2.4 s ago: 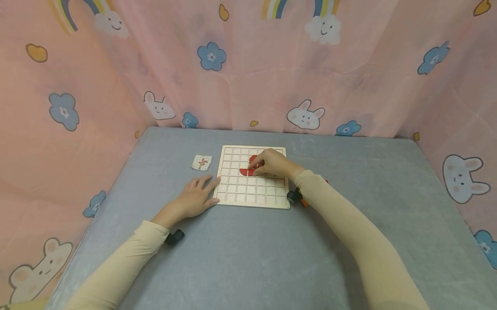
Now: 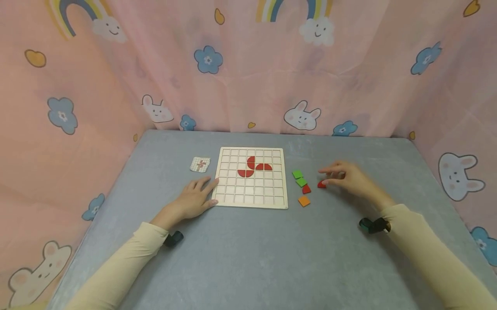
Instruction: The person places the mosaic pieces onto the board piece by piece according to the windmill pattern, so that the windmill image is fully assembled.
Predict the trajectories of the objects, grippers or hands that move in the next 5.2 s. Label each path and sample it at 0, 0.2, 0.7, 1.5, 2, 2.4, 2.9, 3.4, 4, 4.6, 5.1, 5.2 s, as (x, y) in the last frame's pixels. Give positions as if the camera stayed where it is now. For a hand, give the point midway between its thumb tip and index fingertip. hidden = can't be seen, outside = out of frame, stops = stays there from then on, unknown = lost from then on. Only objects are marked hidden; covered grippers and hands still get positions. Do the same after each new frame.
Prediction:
red quarter-circle tile: (307, 189) (307, 189) (306, 189) (307, 188) (307, 188) (307, 188) (310, 183) (303, 179) (285, 174) (264, 172) (259, 172) (259, 172)
right hand: (326, 177) (321, 184) (314, 188) (313, 189) (313, 188) (313, 189) (314, 185) (309, 180) (291, 174) (269, 172) (264, 172) (264, 172)

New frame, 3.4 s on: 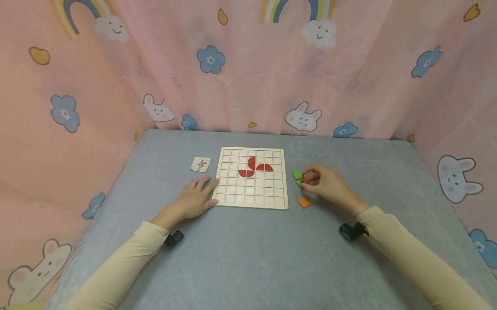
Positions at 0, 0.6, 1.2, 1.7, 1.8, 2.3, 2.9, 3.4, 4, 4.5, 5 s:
red quarter-circle tile: (304, 179) (286, 174) (264, 172) (260, 172) stops
right hand: (309, 181) (292, 175) (269, 172) (265, 172) stops

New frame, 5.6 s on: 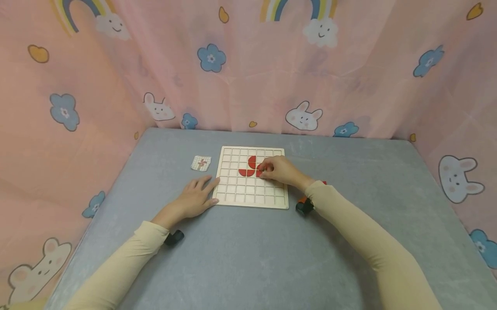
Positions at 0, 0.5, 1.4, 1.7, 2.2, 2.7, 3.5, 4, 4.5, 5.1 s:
red quarter-circle tile: (325, 183) (325, 183) (325, 183) (322, 185) (322, 185) (321, 185) (322, 183) (321, 179) (315, 176) (312, 177)
right hand: (266, 174) (266, 173) (326, 180) (328, 183) (328, 185) (326, 185) (327, 185) (323, 182) (319, 180) (316, 180)

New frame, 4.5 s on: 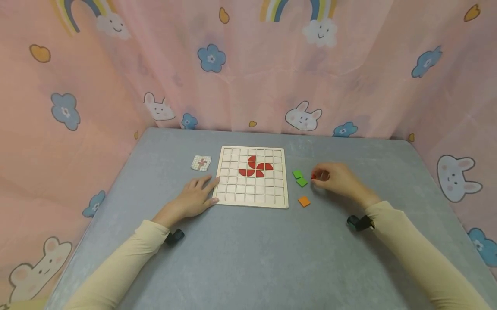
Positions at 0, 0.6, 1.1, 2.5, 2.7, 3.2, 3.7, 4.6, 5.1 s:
red quarter-circle tile: (315, 176) (312, 176) (307, 180) (271, 177) (267, 177) (263, 179) (260, 180) stops
right hand: (318, 179) (315, 180) (310, 181) (272, 182) (270, 180) (268, 178) stops

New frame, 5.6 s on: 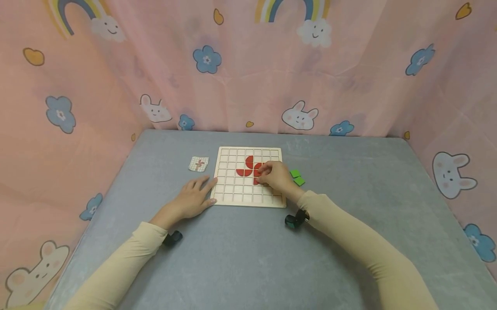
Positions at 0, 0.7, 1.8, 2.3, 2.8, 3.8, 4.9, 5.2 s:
green square tile: (295, 173) (295, 173) (295, 173) (295, 174) (295, 173) (284, 171) (250, 176) (248, 178)
right hand: (265, 176) (293, 166) (304, 172) (304, 172) (304, 172) (293, 171) (259, 176) (257, 177)

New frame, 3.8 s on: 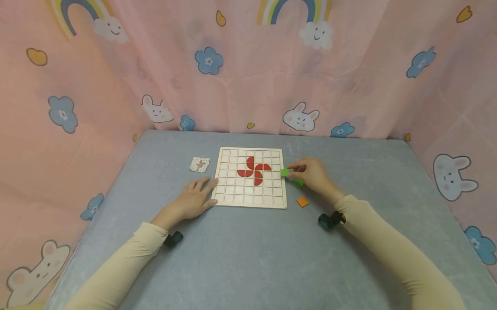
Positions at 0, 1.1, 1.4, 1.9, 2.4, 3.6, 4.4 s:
green square tile: (285, 172) (251, 177) (250, 179) stops
right hand: (294, 172) (260, 177) (258, 178) (258, 180) (258, 181) (258, 180) (286, 169)

